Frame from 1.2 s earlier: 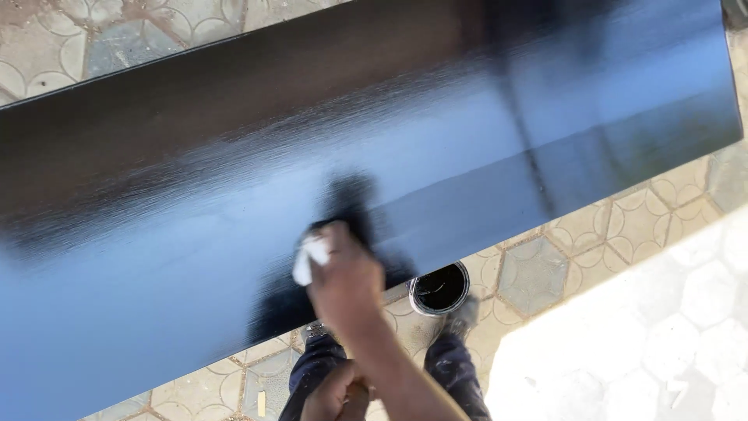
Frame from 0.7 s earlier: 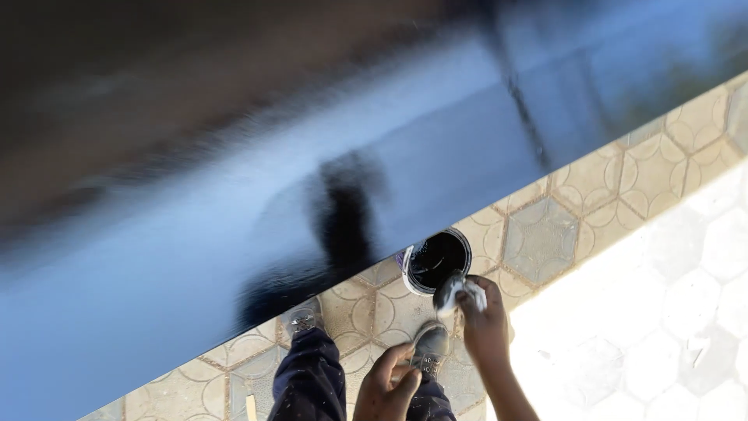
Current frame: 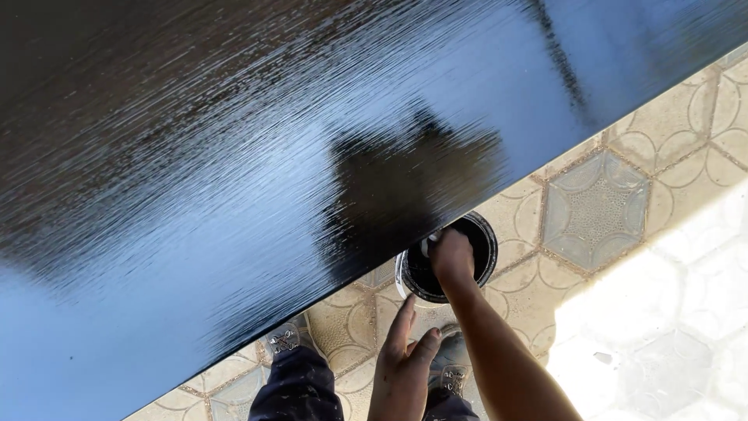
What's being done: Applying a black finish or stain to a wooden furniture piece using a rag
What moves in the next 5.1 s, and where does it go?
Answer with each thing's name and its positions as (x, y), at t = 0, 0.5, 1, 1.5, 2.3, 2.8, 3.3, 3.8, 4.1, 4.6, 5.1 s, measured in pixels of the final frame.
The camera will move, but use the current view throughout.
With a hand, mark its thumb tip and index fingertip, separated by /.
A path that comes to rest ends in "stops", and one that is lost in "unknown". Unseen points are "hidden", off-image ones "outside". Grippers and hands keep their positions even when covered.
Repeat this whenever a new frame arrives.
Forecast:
black-stained white rag: (430, 246) (438, 257) (434, 268) (485, 283) outside outside outside outside outside outside outside
left hand: (436, 335)/(416, 295) (418, 317)/(420, 288) (407, 321)/(403, 290) (391, 351)/(404, 337) (471, 327)/(509, 252) (467, 347)/(494, 267) unknown
right hand: (427, 247)/(437, 252) (454, 256)/(443, 254) (436, 252)/(430, 257) (476, 304)/(477, 261) outside outside outside outside outside outside outside

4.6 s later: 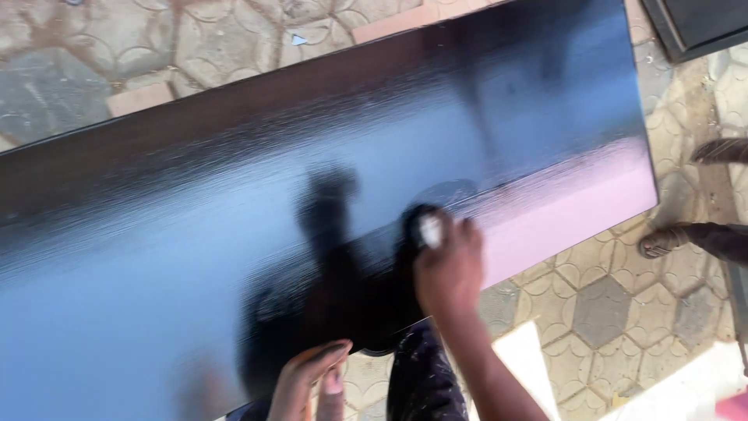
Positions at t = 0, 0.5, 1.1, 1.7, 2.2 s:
black-stained white rag: (428, 228) (660, 132) (267, 288) (683, 97) (380, 199)
left hand: (336, 371)/(349, 351) (467, 289)/(472, 282) (263, 373)/(273, 343) (545, 240)/(539, 237) (362, 331)/(378, 325)
right hand: (440, 256)/(436, 216) (656, 131)/(675, 122) (276, 309)/(281, 269) (687, 100)/(691, 88) (377, 202)/(395, 189)

